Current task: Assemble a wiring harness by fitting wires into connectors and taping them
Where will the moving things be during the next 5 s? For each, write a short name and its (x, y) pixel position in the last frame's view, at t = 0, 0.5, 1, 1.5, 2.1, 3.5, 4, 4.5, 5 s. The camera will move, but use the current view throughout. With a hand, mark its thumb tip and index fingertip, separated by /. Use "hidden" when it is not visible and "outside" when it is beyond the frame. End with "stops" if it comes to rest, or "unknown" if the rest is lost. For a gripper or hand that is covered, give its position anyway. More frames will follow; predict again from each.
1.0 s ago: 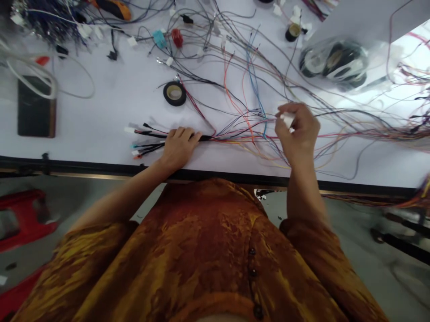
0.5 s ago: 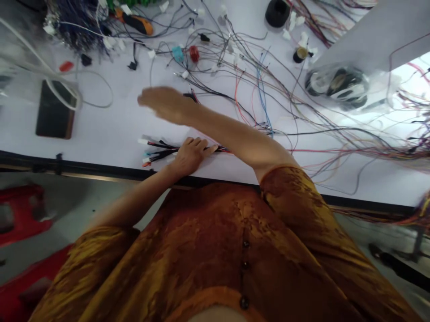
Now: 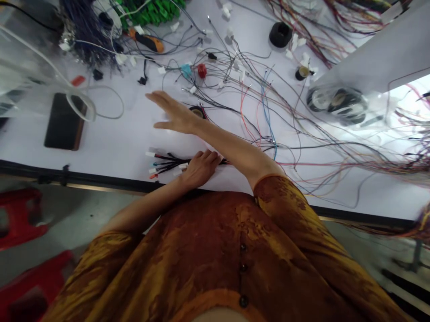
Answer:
small white connector: (216, 139) (177, 130) stops
small white connector: hidden hidden hidden hidden hidden (169, 63) (185, 100) (202, 140) (221, 185)
left hand: (215, 164)/(220, 160) (211, 166)/(217, 159) (191, 157)/(180, 134) (192, 163)/(193, 153) (193, 160)/(196, 153) (174, 70)/(161, 54) (182, 66)/(178, 58) (208, 109)/(208, 109) (221, 182)/(215, 186)
right hand: (157, 124)/(152, 95) (231, 170)/(228, 165) (231, 167)/(227, 164) (230, 169)/(226, 164) (263, 160)/(264, 163) (173, 61)/(167, 66) unknown

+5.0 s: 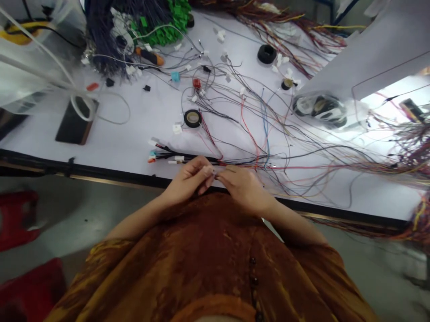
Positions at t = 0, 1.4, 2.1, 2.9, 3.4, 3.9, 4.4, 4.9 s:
left hand: (210, 165)/(207, 172) (208, 144)/(212, 141) (214, 128)/(212, 132) (215, 128)/(213, 130) (214, 126)/(214, 130) (213, 130)/(213, 131) (206, 132)/(206, 140) (207, 126)/(205, 129)
right hand: (223, 178)/(221, 183) (218, 143)/(218, 141) (217, 139)/(215, 143) (218, 137)/(214, 141) (219, 137)/(216, 140) (216, 137)/(217, 143) (221, 131)/(218, 139) (215, 143)/(214, 145)

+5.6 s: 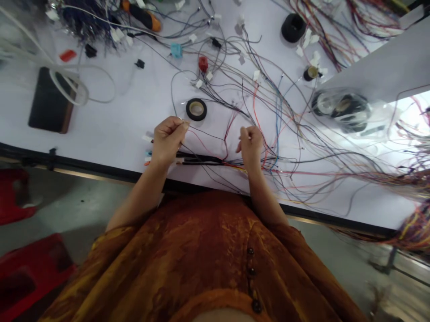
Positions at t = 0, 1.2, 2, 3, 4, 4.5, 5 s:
wiring harness with black taped branches: (220, 161) (209, 156) (214, 158) (224, 163) stops
left hand: (191, 123)/(186, 129) (182, 119)/(182, 125) (188, 132)/(185, 130) (207, 140)/(209, 136) (248, 84)/(246, 100) (236, 70)/(232, 67) (233, 67)/(229, 69)
right hand: (237, 124)/(239, 134) (193, 132)/(196, 138) (191, 133)/(193, 141) (246, 110)/(246, 112) (242, 138)/(234, 142) (246, 137)/(238, 140) (246, 138)/(238, 141)

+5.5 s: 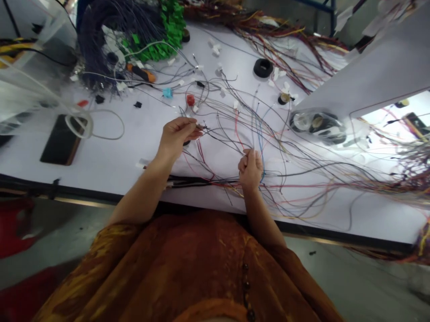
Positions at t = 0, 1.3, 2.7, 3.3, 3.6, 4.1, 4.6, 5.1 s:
small white connector: hidden hidden (161, 130) (168, 138) (167, 142) (169, 148) (169, 151) (167, 158)
left hand: (198, 124)/(196, 123) (176, 118)/(183, 124) (168, 135)/(167, 132) (172, 139)/(171, 137) (164, 137)/(168, 139) (166, 141)/(170, 147) (167, 145)/(170, 151) (166, 155)/(168, 157)
right hand: (252, 148)/(244, 154) (250, 146)/(256, 146) (181, 132)/(179, 128) (180, 140)/(181, 141) (179, 143)/(182, 146) (177, 149)/(180, 151) (178, 152)/(181, 156) (172, 155)/(176, 160)

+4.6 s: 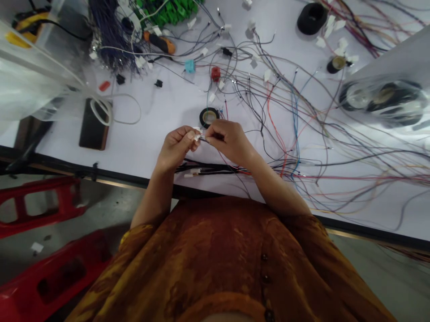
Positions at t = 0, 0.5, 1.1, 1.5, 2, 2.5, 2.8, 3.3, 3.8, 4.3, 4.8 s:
black tape roll with tan core: (210, 117) (210, 117) (210, 117) (210, 117) (210, 117) (209, 118) (222, 103) (218, 134) (221, 140) (211, 137) (200, 133)
small white connector: (198, 137) (196, 144) (192, 148) (187, 145) (190, 141) (188, 139) (185, 140) (185, 140) (185, 139) hidden hidden
left hand: (196, 130)/(197, 136) (196, 141)/(196, 143) (190, 145)/(192, 146) (190, 142)/(192, 143) (187, 137)/(192, 139) (185, 136)/(191, 138) (185, 137)/(191, 139) (204, 144)/(201, 132) (195, 139)/(195, 138) (185, 128)/(190, 131) (187, 124)/(190, 127)
right hand: (207, 137)/(210, 142) (201, 141)/(205, 147) (198, 145)/(200, 151) (197, 149)/(195, 150) (205, 144)/(206, 147) (215, 115)/(216, 112) (226, 97)/(217, 90) (217, 131)/(210, 121) (223, 137)/(215, 127) (210, 127)/(206, 126) (199, 158)/(201, 151)

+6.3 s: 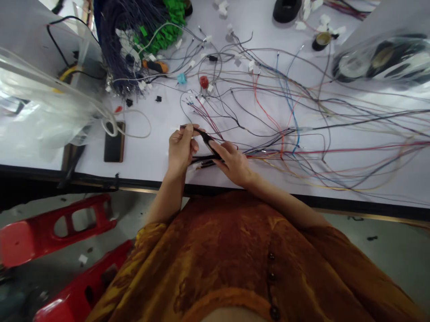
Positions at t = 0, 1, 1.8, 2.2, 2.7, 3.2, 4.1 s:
black tape roll with tan core: (215, 149) (227, 127) (224, 148) (224, 127) (233, 141) (225, 129) (227, 150)
wiring harness with black taped branches: (232, 154) (241, 151) (237, 150) (240, 154) stops
small white connector: hidden (178, 134) (171, 126) (202, 166) (168, 122) (197, 165) (179, 144)
left hand: (192, 121)/(200, 130) (197, 133)/(205, 136) (215, 122)/(216, 128) (228, 145)/(231, 142) (210, 120)/(211, 126) (230, 144)/(234, 142) (219, 133)/(220, 137)
right hand: (215, 154)/(212, 139) (226, 121)/(226, 117) (230, 148)/(225, 137) (231, 113)/(233, 124) (232, 146)/(232, 128) (233, 117)/(237, 124) (237, 129)/(240, 121)

